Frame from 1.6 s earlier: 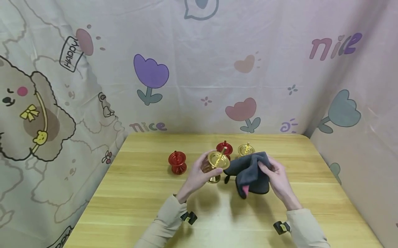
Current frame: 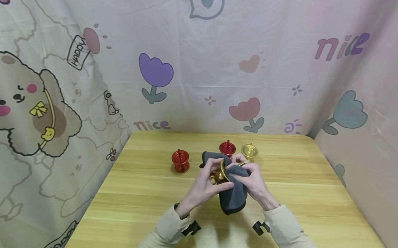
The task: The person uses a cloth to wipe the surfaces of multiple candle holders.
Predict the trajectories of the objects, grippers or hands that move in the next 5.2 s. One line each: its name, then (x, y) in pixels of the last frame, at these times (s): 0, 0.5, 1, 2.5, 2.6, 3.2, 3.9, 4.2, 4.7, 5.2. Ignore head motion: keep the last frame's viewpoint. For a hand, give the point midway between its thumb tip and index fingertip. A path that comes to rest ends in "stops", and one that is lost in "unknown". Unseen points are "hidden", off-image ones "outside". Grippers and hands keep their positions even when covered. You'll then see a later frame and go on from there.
dark gray cloth: (233, 187) (238, 186) (235, 190) (238, 191) (238, 191) (228, 185) (236, 180) stops
left hand: (226, 174) (227, 174) (226, 176) (224, 177) (223, 176) (217, 169) (223, 177) (219, 178) (218, 179) (215, 179)
right hand: (225, 173) (234, 168) (228, 180) (230, 171) (229, 171) (225, 178) (234, 173) stops

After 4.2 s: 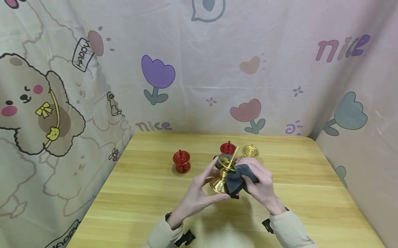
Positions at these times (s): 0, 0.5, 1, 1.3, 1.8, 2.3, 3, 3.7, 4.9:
gold candle holder: (223, 174) (225, 176) (223, 177) (220, 176) (221, 177) (218, 178) stops
left hand: (220, 177) (219, 179) (216, 179) (216, 178) (212, 178) (210, 179) (210, 181) stops
right hand: (235, 170) (235, 171) (233, 171) (233, 171) (230, 170) (227, 170) (227, 173) (228, 173) (227, 170)

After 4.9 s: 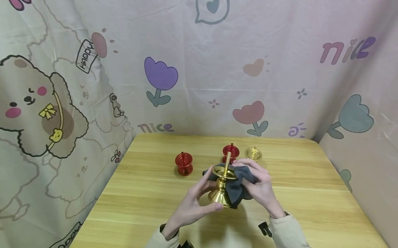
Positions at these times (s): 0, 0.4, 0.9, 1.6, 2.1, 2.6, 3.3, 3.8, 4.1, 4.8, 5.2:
dark gray cloth: (238, 185) (236, 182) (229, 188) (231, 187) (232, 187) (228, 188) (228, 189) (230, 189) (227, 190) (228, 190) (230, 190)
gold candle holder: (221, 184) (220, 180) (217, 177) stops
right hand: (230, 173) (230, 174) (227, 180) (229, 178) (229, 180) stops

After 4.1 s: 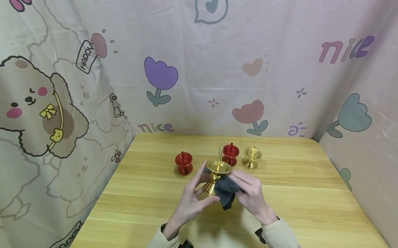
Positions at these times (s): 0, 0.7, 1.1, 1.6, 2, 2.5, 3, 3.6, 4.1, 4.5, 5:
right hand: (226, 179) (226, 180) (227, 180) (228, 180) (226, 179) (227, 181) (226, 182) (226, 179) (222, 187) (224, 186) (221, 189)

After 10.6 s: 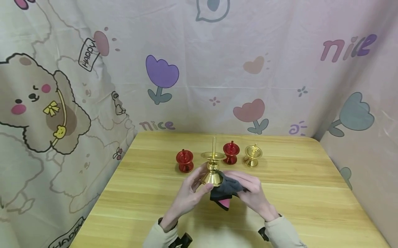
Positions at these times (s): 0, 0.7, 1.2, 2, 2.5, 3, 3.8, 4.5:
dark gray cloth: (226, 189) (244, 184) (249, 186) (249, 187) (249, 188) (249, 183) (249, 180) (250, 179)
gold candle holder: (213, 167) (208, 157) (208, 152) stops
left hand: (207, 175) (202, 163) (203, 157) (206, 154) (208, 159) (206, 162) (177, 161) (184, 159)
right hand: (225, 181) (246, 177) (252, 179) (251, 180) (251, 180) (252, 176) (256, 170) (256, 169)

